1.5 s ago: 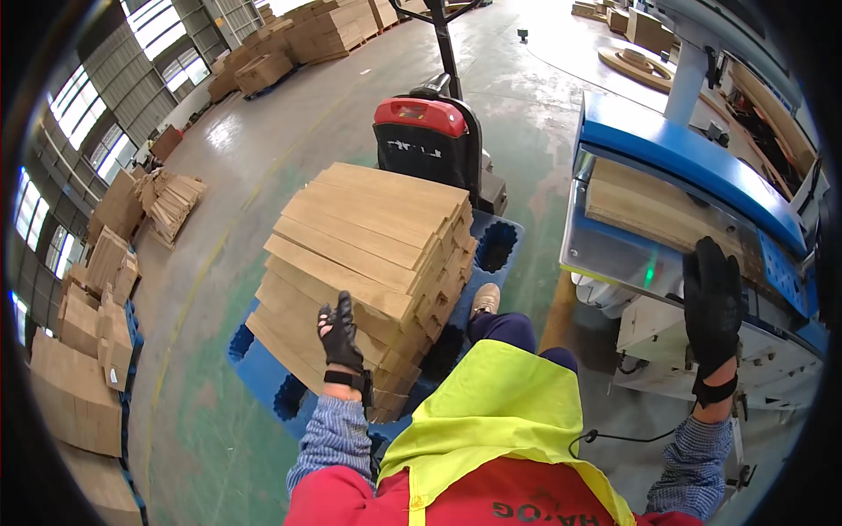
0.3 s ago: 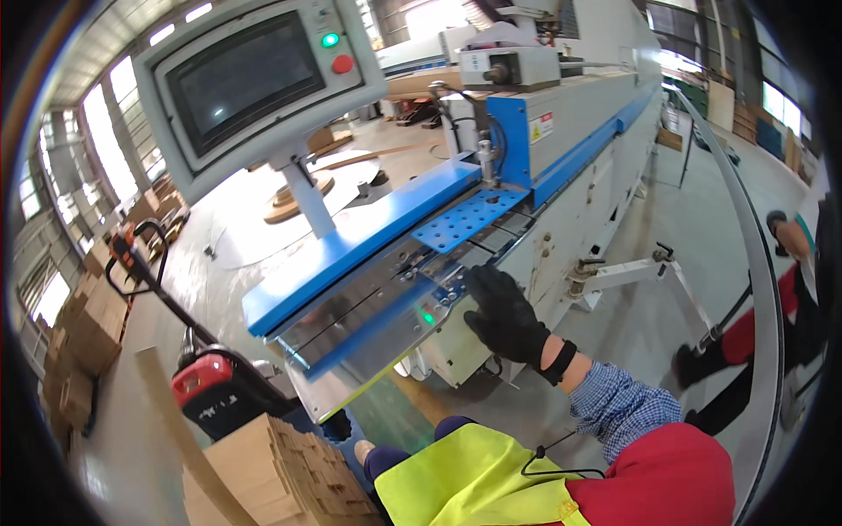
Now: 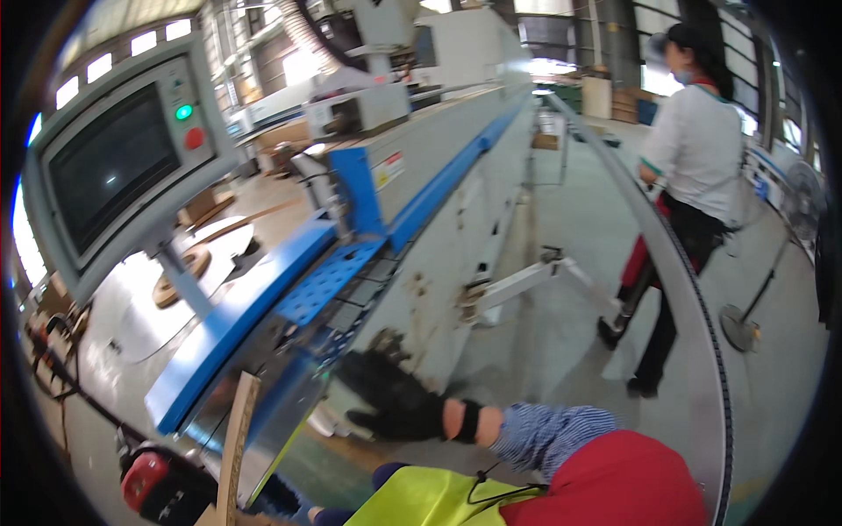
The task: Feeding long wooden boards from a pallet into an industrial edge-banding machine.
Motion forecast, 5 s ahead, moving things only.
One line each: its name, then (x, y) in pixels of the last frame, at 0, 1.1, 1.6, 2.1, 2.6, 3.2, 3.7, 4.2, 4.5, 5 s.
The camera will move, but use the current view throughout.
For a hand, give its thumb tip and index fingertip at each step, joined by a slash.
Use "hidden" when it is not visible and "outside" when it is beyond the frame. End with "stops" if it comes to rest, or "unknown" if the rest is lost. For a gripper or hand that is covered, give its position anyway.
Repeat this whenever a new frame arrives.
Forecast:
long wooden board: (234, 450) (265, 376) (264, 374) (287, 352) (354, 301) hidden hidden hidden hidden hidden
long wooden board: hidden hidden hidden hidden hidden (241, 459) (247, 403) (258, 390) (262, 386) (284, 350)
right hand: (352, 417)/(340, 369) (258, 487)/(241, 430) (286, 433)/(274, 384) (306, 374)/(306, 333) (348, 358)/(342, 324) (328, 487)/(293, 438) (272, 455)/(260, 405) (300, 380)/(288, 371) (298, 374)/(298, 368) (334, 345)/(321, 331)

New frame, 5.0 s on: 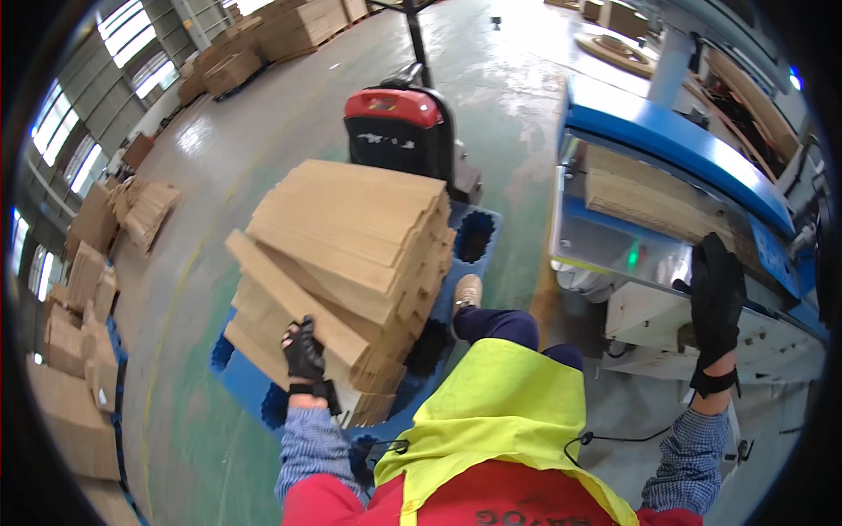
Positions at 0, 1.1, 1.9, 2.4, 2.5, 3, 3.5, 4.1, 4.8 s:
long wooden board: (295, 297) (613, 226) (627, 208) (636, 210) (636, 209) (639, 216) (722, 242) hidden hidden
long wooden board: hidden hidden (304, 291) (301, 295) (298, 298) (224, 267) (503, 214) (606, 199) (636, 214)
left hand: (310, 323)/(310, 330) (516, 227)/(554, 203) (289, 314)/(285, 315) (317, 295)/(299, 305) (309, 296)/(303, 310) (247, 304)/(243, 297) (358, 249)/(376, 225) (439, 291)/(443, 284) (363, 330)/(339, 309)
right hand: (700, 271)/(703, 251) (570, 334)/(633, 264) (648, 262)/(659, 231) (674, 256)/(680, 235) (674, 261)/(678, 239) (662, 265)/(675, 240) (711, 287)/(725, 267) (602, 263)/(632, 225) (688, 252)/(690, 246)

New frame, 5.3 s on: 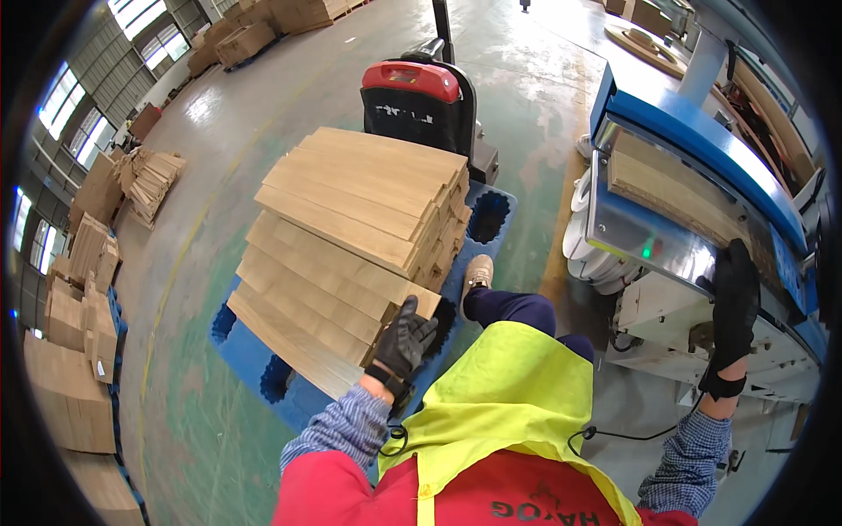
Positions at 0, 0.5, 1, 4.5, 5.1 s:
long wooden board: (684, 210) (681, 209) (724, 242) hidden hidden
long wooden board: (349, 263) (311, 270) (481, 124) hidden hidden
long wooden board: hidden hidden hidden (644, 210) (657, 188)
left hand: (412, 301)/(424, 308) (353, 321)/(369, 308) (354, 275)/(356, 252) (553, 198)/(588, 172) (324, 254)/(324, 238)
right hand: (722, 261)/(727, 262) (714, 267)/(724, 250) (746, 286)/(751, 280) (609, 319)/(665, 253) (642, 252)/(678, 214)

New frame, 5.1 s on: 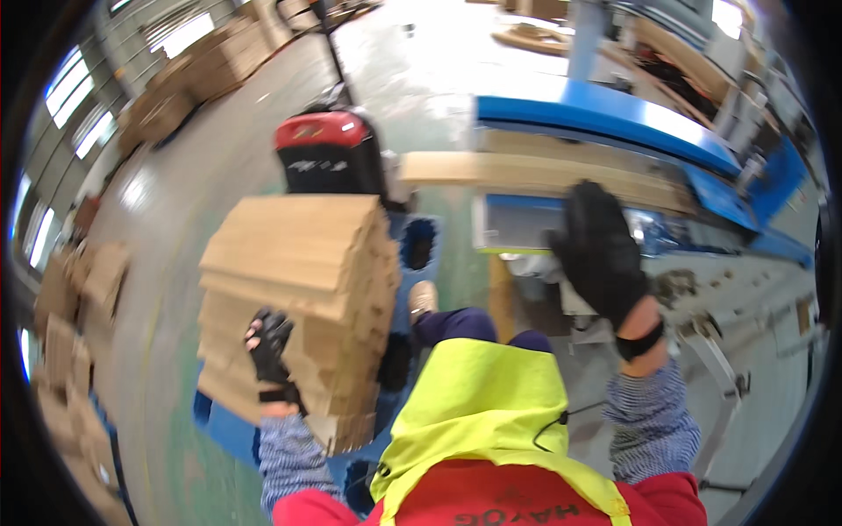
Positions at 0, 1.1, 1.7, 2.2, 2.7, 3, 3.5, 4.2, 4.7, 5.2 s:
long wooden board: (553, 176) (587, 195) (590, 194) (687, 204) hidden hidden hidden hidden hidden hidden
long wooden board: hidden (254, 311) (344, 184) (476, 217) (555, 181) (546, 176) (576, 182) (586, 190) (583, 191) (672, 200)
long wooden board: hidden hidden hidden hidden hidden hidden (284, 297) (233, 307) (261, 159) (474, 227)
left hand: (275, 317)/(273, 303) (252, 330)/(255, 327) (269, 276)/(268, 256) (365, 236)/(388, 209) (351, 271)/(355, 248) (273, 316)/(277, 307) (293, 288)/(290, 304) (250, 322)/(248, 317) (241, 272)/(236, 259) (360, 243)/(371, 216)
right hand: (554, 240)/(581, 194) (626, 233)/(638, 208) (636, 237)/(640, 220) (645, 263)/(666, 231) (541, 235)/(580, 186) (557, 245)/(578, 196) (625, 232)/(623, 213) (630, 235)/(637, 213) (634, 238)/(645, 219) (672, 250)/(684, 227)

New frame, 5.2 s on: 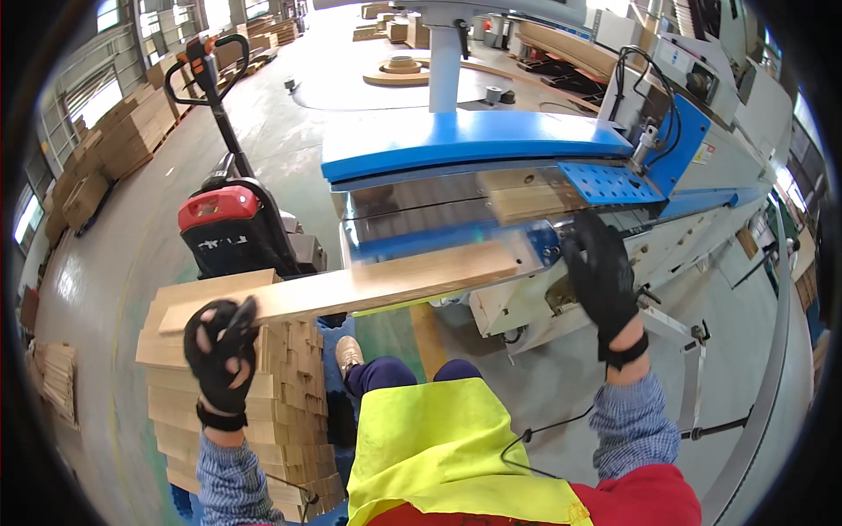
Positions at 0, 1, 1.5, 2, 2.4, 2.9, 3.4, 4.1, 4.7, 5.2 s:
long wooden board: (345, 289) (421, 220) (466, 208) (464, 215) (456, 220) (539, 204) hidden hidden hidden hidden
long wooden board: hidden (210, 388) (211, 388) (182, 404) (118, 288) (286, 272) (402, 245) (413, 215) (465, 202) (467, 200)
long wooden board: hidden hidden hidden hidden hidden hidden hidden (211, 387) (230, 381) (231, 405)
left hand: (245, 331)/(245, 304) (203, 400)/(210, 404) (218, 378)/(216, 395) (188, 415)/(188, 408) (152, 370)/(139, 356) (205, 348)/(200, 321) (340, 289)/(352, 249) (241, 391)/(226, 385) (307, 406)/(315, 403) (262, 405)/(268, 395)
right hand: (563, 250)/(572, 223) (459, 262)/(458, 235) (526, 252)/(519, 223) (523, 249)/(518, 231) (511, 255)/(515, 224) (574, 234)/(579, 215) (397, 341)/(432, 255) (442, 266)/(450, 224) (529, 249)/(522, 222) (523, 245)/(518, 220)

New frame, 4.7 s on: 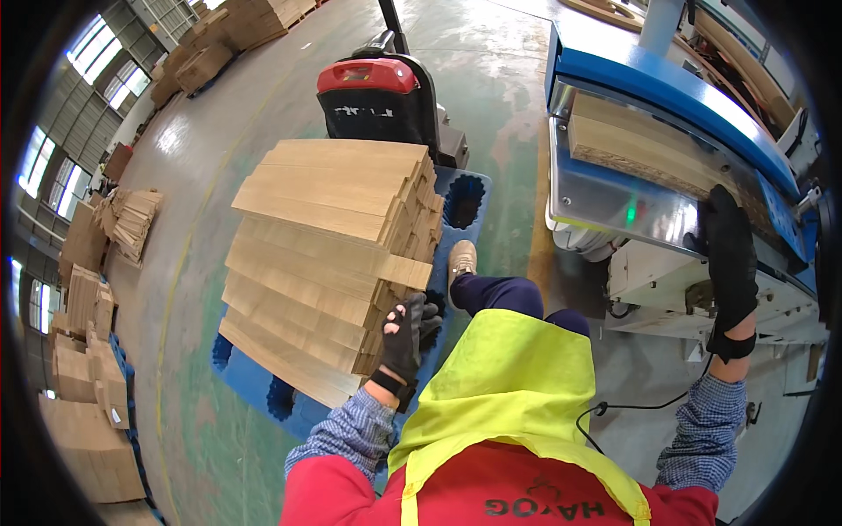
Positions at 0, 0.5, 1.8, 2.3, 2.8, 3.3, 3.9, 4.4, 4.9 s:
long wooden board: (342, 246) (331, 271) (595, 174) (622, 151) (635, 153) (658, 165) (659, 171) (710, 194) hidden
long wooden board: (307, 217) (307, 217) (307, 217) (307, 217) (307, 217) (291, 233) (217, 120) (467, 133) (625, 167)
left hand: (417, 298)/(424, 298) (367, 281)/(377, 272) (455, 200)/(457, 129) (381, 205)/(383, 188) (313, 216)/(320, 236) (312, 233)/(310, 241) (274, 250)/(265, 240) (305, 238)/(309, 210) (497, 175)/(522, 143)
right hand: (699, 238)/(707, 209) (696, 231)/(702, 204) (608, 307)/(652, 235) (614, 213)/(656, 171) (658, 220)/(669, 190) (695, 239)/(706, 210) (695, 227)/(705, 205) (736, 238)/(740, 234) (585, 302)/(642, 215)

